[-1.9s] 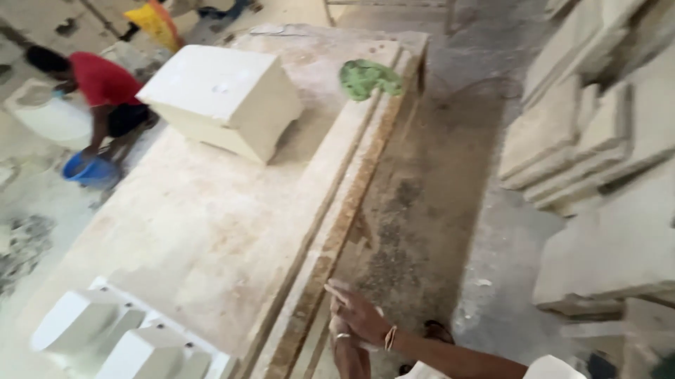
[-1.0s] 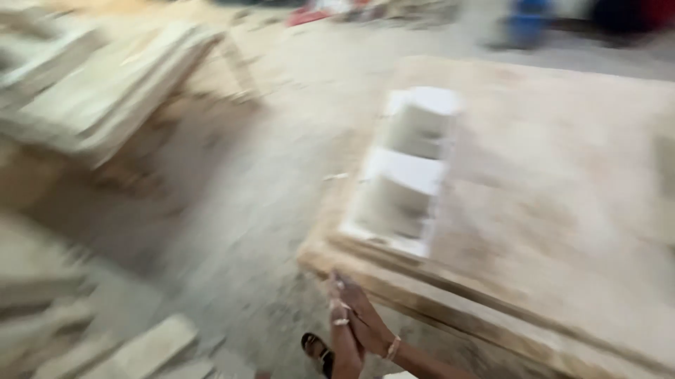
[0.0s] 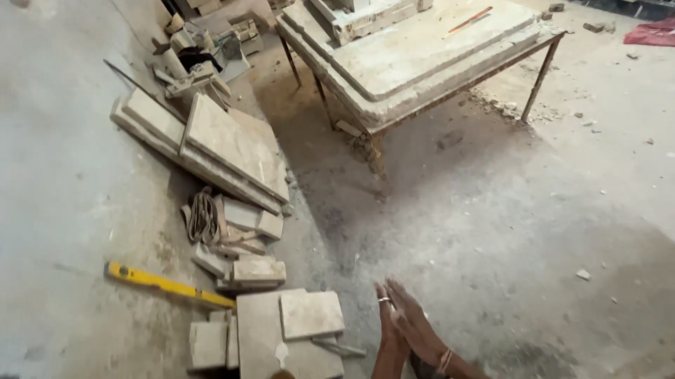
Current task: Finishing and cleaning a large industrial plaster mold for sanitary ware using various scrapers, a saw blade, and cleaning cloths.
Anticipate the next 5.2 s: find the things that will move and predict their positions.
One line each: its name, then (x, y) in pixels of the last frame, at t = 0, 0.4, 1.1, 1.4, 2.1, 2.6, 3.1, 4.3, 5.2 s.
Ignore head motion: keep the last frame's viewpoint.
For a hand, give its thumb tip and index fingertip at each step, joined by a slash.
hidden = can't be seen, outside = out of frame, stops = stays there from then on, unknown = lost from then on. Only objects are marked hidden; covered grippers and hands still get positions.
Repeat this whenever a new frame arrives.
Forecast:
gray-white sanding mesh sheet: (392, 307) (346, 213) (301, 126) (291, 87) (273, 28) (288, 11) outside hidden hidden
left hand: (384, 305)/(390, 287) (333, 207)/(345, 204) (294, 118)/(297, 126) (283, 80)/(286, 84) (262, 15)/(270, 20) outside outside outside outside
right hand: (396, 309)/(393, 281) (342, 214)/(347, 197) (310, 118)/(313, 124) (299, 80)/(298, 85) (284, 28)/(284, 31) (296, 16)/(296, 21) outside outside outside

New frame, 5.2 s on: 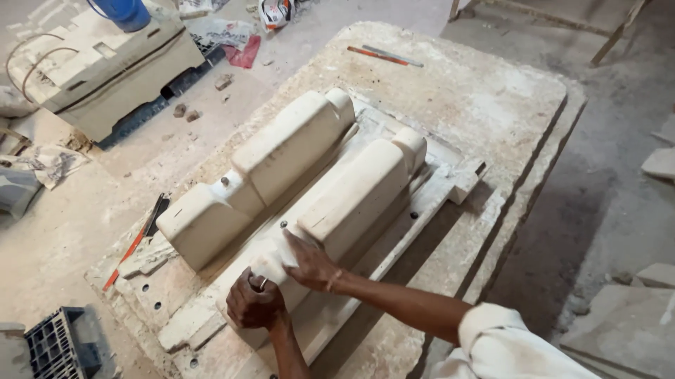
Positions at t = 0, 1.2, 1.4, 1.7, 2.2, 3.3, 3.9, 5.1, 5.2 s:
gray-white sanding mesh sheet: hidden (285, 264) (292, 280) (258, 241) (269, 251) (305, 262) (308, 248) (311, 255) (305, 258)
right hand: (279, 262)/(285, 224) (290, 283)/(282, 261) (291, 294)/(288, 262) (260, 256)/(268, 229) (268, 264)/(274, 237) (301, 292)/(295, 265) (318, 280)/(303, 253) (299, 298)/(288, 258) (298, 300)/(290, 257)

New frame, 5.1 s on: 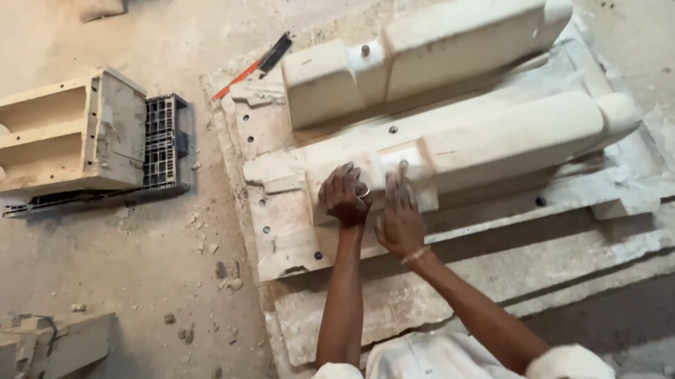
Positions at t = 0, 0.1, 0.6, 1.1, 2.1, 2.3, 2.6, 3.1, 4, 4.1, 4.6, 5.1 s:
gray-white sanding mesh sheet: (413, 184) (405, 184) (405, 180) (401, 213) (389, 166) (386, 165) (387, 158) hidden hidden hidden hidden hidden
right hand: (377, 214)/(392, 174) (375, 215)/(393, 174) (367, 204)/(390, 162) (408, 224)/(403, 199) (387, 182)/(384, 156) (397, 181)/(392, 167) (404, 181)/(393, 162) (397, 192)/(396, 169) (394, 197)/(384, 162) (388, 188)/(386, 162) (391, 183)/(390, 167) (394, 187)/(386, 165)

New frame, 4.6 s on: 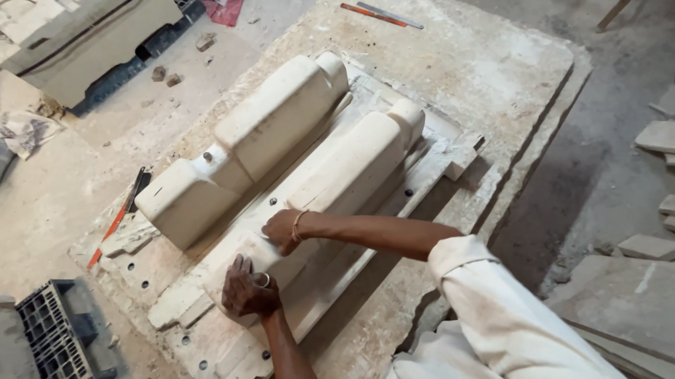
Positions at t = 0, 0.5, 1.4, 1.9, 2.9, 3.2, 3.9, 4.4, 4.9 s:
gray-white sanding mesh sheet: hidden hidden (274, 237) (281, 239) (279, 247) (296, 235) (279, 246) (332, 279) (274, 254)
right hand: (287, 248)/(281, 234) (292, 249)/(276, 235) (271, 246)/(269, 234) (293, 261)/(287, 228) (298, 281)/(285, 252) (305, 260)/(295, 239) (301, 268)/(286, 241) (349, 286)/(340, 275) (290, 285)/(285, 253)

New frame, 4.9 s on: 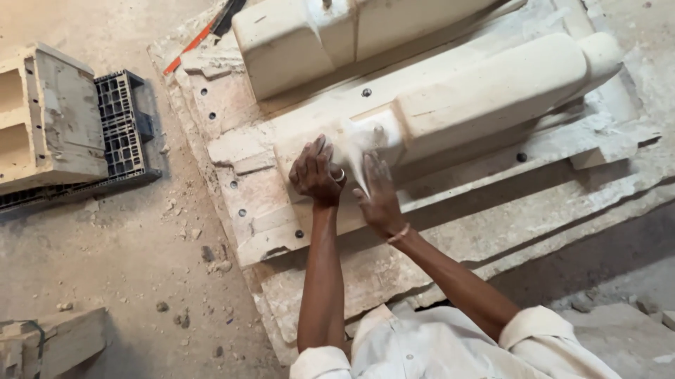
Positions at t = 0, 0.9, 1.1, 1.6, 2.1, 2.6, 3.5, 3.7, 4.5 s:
gray-white sanding mesh sheet: (359, 154) (360, 153) (370, 157) (386, 190) (399, 154) (378, 146) (420, 153) (397, 96) (388, 62)
right hand: (360, 192)/(369, 159) (355, 180)/(373, 145) (363, 192)/(374, 157) (392, 210)/(391, 196) (396, 171)/(401, 147) (368, 174)/(379, 147) (436, 170)/(446, 138) (385, 120)/(370, 89) (391, 85)/(379, 60)

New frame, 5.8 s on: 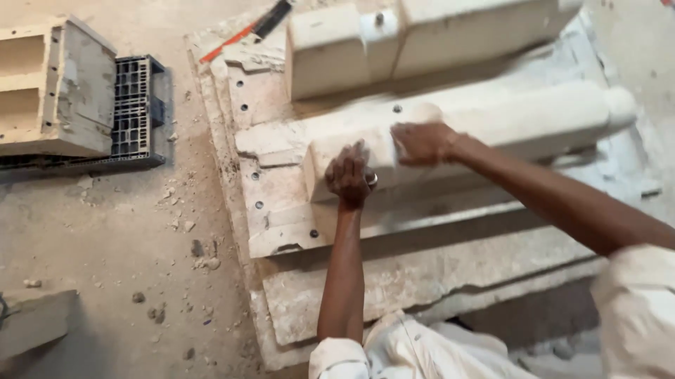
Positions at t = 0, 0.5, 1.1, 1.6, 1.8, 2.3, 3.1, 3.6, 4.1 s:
gray-white sanding mesh sheet: (421, 120) (422, 112) (422, 112) (428, 113) (424, 122) (435, 165) (433, 165) (418, 111) (420, 111)
right hand: (398, 156)/(391, 125) (418, 160)/(397, 118) (413, 177)/(395, 119) (404, 143)/(401, 120) (402, 156)/(402, 137) (443, 167)/(440, 161) (450, 176)/(454, 154) (394, 139)/(389, 119) (395, 169)/(394, 114)

